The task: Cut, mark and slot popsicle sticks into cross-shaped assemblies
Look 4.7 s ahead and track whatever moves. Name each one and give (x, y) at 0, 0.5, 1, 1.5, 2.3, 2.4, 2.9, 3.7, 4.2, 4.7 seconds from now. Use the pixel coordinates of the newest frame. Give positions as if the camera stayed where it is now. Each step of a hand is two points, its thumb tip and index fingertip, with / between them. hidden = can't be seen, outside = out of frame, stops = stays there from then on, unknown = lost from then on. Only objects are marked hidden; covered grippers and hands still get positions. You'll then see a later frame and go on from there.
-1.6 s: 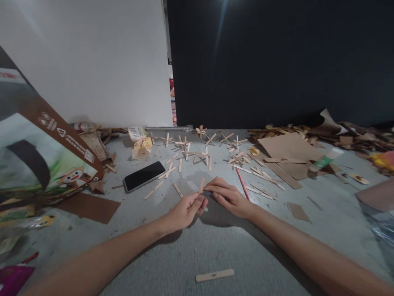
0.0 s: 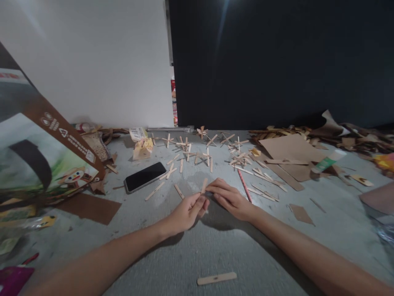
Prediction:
wooden popsicle stick: (203, 191) (202, 191) (203, 192) (203, 192) (203, 192) (203, 191) (195, 185) stops
yellow and black utility knife: (219, 197) (219, 198) (219, 198) (219, 199) (219, 198) (219, 197) (223, 188) (215, 191) stops
left hand: (206, 196)/(205, 210) (207, 195)/(205, 208) (208, 197)/(204, 210) (208, 196)/(203, 212) (207, 196)/(204, 211) (206, 196)/(203, 210) (201, 189)/(201, 203) (202, 188)/(205, 199) (204, 189)/(206, 203) (205, 190)/(205, 202)
right hand: (214, 196)/(203, 192) (215, 196)/(202, 192) (215, 196)/(203, 193) (214, 196)/(202, 193) (214, 196)/(202, 192) (214, 195)/(202, 191) (222, 186)/(211, 183) (213, 192)/(203, 187) stops

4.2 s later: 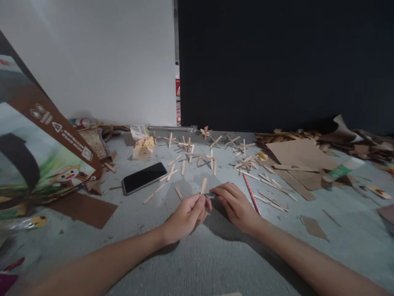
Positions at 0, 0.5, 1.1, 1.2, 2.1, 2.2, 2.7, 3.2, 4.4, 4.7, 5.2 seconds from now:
wooden popsicle stick: (203, 191) (201, 191) (195, 187) (196, 188) (198, 190) (197, 190) (199, 191) (199, 190) (201, 188) (202, 189) (204, 189)
yellow and black utility knife: (221, 199) (220, 199) (223, 218) (224, 219) (224, 228) (224, 229) (224, 233) (223, 233) (228, 215) (231, 215) (237, 214)
left hand: (208, 195)/(209, 210) (208, 195)/(208, 209) (200, 192)/(201, 199) (200, 192)/(201, 200) (199, 198)/(204, 189) (200, 198)/(202, 187) (200, 199)/(204, 186) (200, 198)/(205, 190) (204, 190)/(201, 195) (205, 191)/(203, 195) (205, 193)/(204, 196)
right hand: (220, 197)/(207, 193) (219, 197)/(208, 193) (210, 199)/(209, 211) (210, 200)/(208, 212) (206, 203)/(208, 217) (206, 203)/(208, 217) (205, 203)/(207, 218) (205, 202)/(207, 216) (213, 194)/(208, 203) (215, 194)/(206, 202) (216, 195)/(208, 206)

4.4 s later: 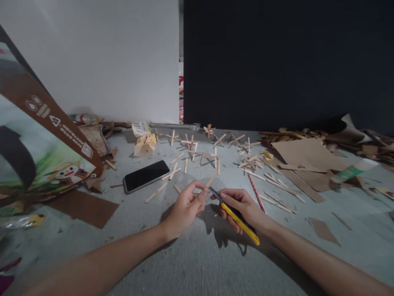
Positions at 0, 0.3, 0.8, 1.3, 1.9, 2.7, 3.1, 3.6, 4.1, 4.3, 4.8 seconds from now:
wooden popsicle stick: (206, 187) (208, 188) (210, 189) (207, 189) (204, 186) (215, 200) (219, 213) (223, 213) (211, 192) (215, 201) (207, 193)
yellow and black utility knife: (235, 216) (238, 216) (244, 216) (242, 216) (239, 204) (233, 206) (232, 209) (234, 208) (235, 198) (235, 197) (232, 194)
left hand: (209, 189)/(206, 195) (211, 191)/(208, 195) (211, 193)/(209, 196) (211, 191)/(209, 197) (206, 186)/(207, 193) (221, 204)/(214, 211) (220, 212)/(219, 198) (215, 201)/(212, 204) (207, 188)/(204, 191) (212, 199)/(211, 203) (204, 195)/(206, 199)
right hand: (220, 194)/(213, 203) (221, 194)/(211, 202) (222, 195)/(213, 206) (220, 195)/(213, 205) (238, 208)/(220, 195) (221, 205)/(217, 204) (217, 210)/(225, 219) (219, 210)/(232, 218) (219, 198)/(230, 208) (221, 196)/(230, 206) (231, 196)/(229, 196)

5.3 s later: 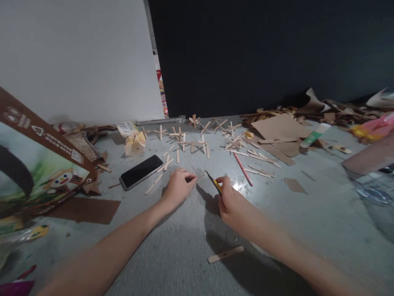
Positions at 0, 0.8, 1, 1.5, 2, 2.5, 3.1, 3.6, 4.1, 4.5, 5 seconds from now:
yellow and black utility knife: (219, 188) (211, 193) (212, 193) (212, 194) (212, 194) (210, 194) (211, 194) (210, 194) (205, 189) stops
right hand: (221, 197)/(213, 187) (212, 196)/(203, 179) (212, 197)/(203, 179) (213, 197)/(203, 180) (212, 196)/(202, 180) (212, 199)/(202, 181) (212, 199)/(203, 180) (212, 200)/(203, 180) (215, 207)/(203, 183) stops

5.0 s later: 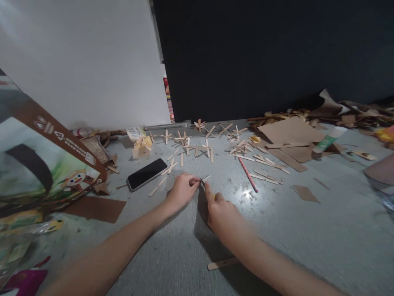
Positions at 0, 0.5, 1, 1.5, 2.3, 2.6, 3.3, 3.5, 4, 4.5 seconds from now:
wooden popsicle stick: (202, 180) (202, 180) (202, 180) (200, 177) (216, 188) (216, 189) (197, 171) (197, 171) (200, 174) (212, 184)
yellow and black utility knife: (207, 192) (208, 193) (213, 196) (225, 182) (235, 178) (235, 178) (218, 190) (218, 190) (222, 188) (229, 186)
left hand: (198, 182)/(202, 183) (199, 183)/(202, 183) (198, 182)/(203, 183) (201, 176)/(201, 175) (220, 192)/(217, 190) (221, 193)/(218, 193) (201, 173)/(196, 178) (201, 174)/(195, 180) (206, 179)/(196, 180) (216, 191)/(212, 194)
right hand: (215, 212)/(205, 187) (216, 213)/(205, 187) (214, 210)/(204, 187) (218, 184)/(214, 182) (222, 175)/(225, 185) (221, 176)/(224, 185) (217, 193)/(209, 178) (218, 193)/(209, 176) (222, 190)/(212, 176) (229, 184)/(214, 182)

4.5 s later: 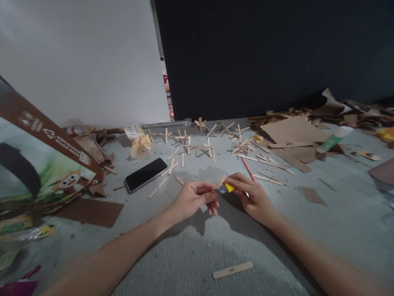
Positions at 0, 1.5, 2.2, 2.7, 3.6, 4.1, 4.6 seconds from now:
yellow and black utility knife: (233, 188) (225, 187) (227, 188) (224, 189) stops
left hand: (221, 194)/(216, 197) (212, 189)/(215, 203) (220, 192)/(215, 204) (216, 191)/(215, 206) (216, 190)/(213, 206) (214, 189)/(212, 209) (215, 190)/(211, 209)
right hand: (234, 185)/(218, 183) (217, 186)/(212, 190) (220, 187)/(219, 192) (223, 188)/(218, 193) stops

